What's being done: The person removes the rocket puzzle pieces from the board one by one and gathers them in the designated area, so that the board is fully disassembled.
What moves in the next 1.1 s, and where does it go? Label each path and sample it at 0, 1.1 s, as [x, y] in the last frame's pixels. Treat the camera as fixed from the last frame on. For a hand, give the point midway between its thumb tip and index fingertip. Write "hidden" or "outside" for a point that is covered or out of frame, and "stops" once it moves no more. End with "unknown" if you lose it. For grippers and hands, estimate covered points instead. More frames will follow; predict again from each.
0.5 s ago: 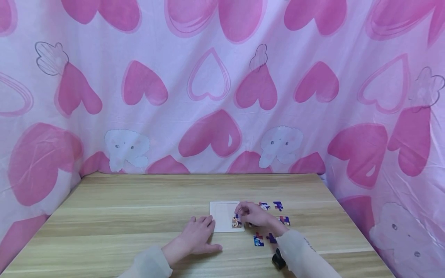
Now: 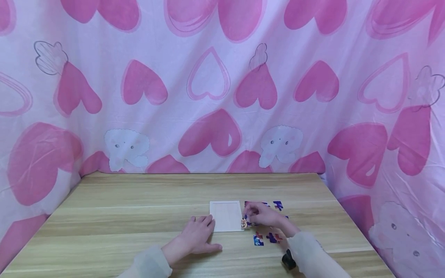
colorful rocket puzzle piece: [246, 222] [275, 228]
right hand: [247, 219] [277, 224]

